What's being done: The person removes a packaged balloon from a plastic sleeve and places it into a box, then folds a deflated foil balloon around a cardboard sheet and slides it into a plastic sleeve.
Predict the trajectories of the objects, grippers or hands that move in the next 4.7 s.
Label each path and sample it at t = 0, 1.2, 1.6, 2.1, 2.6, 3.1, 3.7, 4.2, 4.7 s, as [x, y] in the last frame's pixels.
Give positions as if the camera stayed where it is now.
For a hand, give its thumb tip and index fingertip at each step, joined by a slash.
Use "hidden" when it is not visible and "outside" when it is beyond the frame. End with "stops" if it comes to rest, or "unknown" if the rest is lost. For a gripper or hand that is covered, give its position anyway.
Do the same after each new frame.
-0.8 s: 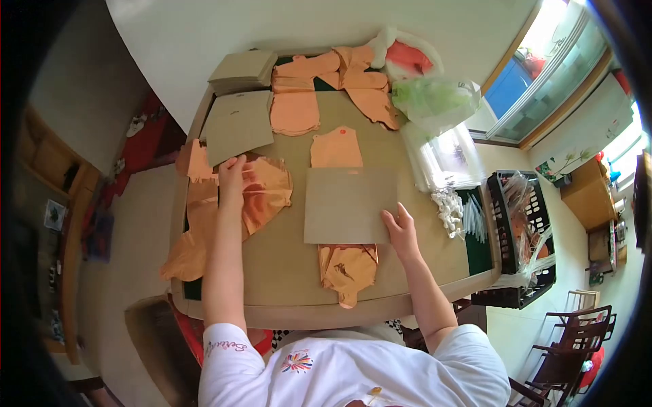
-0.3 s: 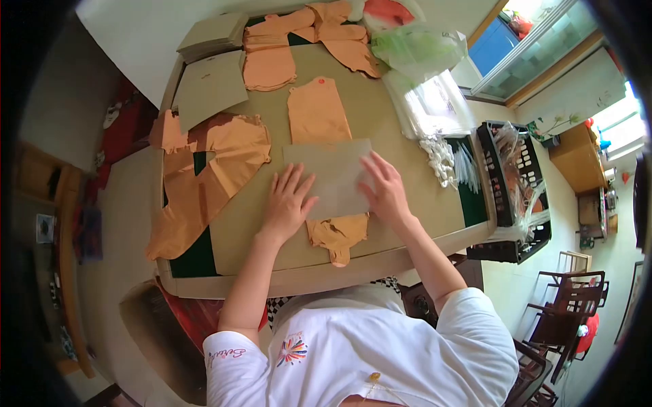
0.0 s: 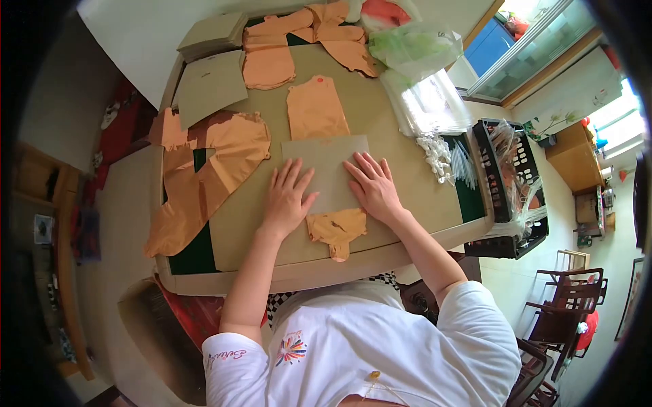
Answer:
grey cardboard sheet with hang slot: [326, 174] [329, 171] [331, 172] [325, 173] [325, 173] [325, 173] [337, 171] [369, 153] [437, 210]
rose-gold foil balloon: [325, 168] [324, 131] [333, 184] [330, 188] [329, 187] [331, 189] [332, 188] [330, 177] [328, 166]
left hand: [314, 194]/[311, 169] [316, 195]/[308, 171] [313, 199]/[305, 169] [310, 193]/[303, 168] [322, 169]/[311, 145] [320, 173]/[309, 148] [320, 175]/[309, 149] unknown
right hand: [352, 184]/[348, 163] [349, 98]/[349, 98] [336, 133]/[331, 123] [332, 169]/[329, 150] unknown

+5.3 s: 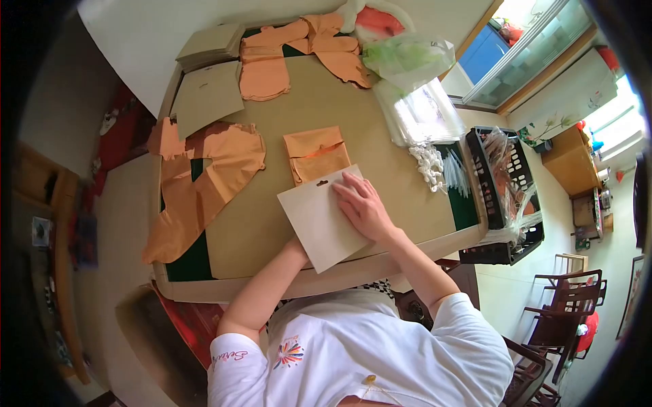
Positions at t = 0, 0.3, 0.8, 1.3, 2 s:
grey cardboard sheet with hang slot: [328, 216] [329, 216] [354, 223] [358, 232] [343, 224]
left hand: [331, 209]/[338, 197] [299, 229]/[303, 215] [294, 225]/[300, 213] [322, 196]/[327, 182] [324, 198]/[326, 181]
right hand: [347, 198]/[342, 179] [343, 203]/[338, 184] [377, 208]/[378, 189] [371, 189]/[372, 183] [352, 175]/[353, 173]

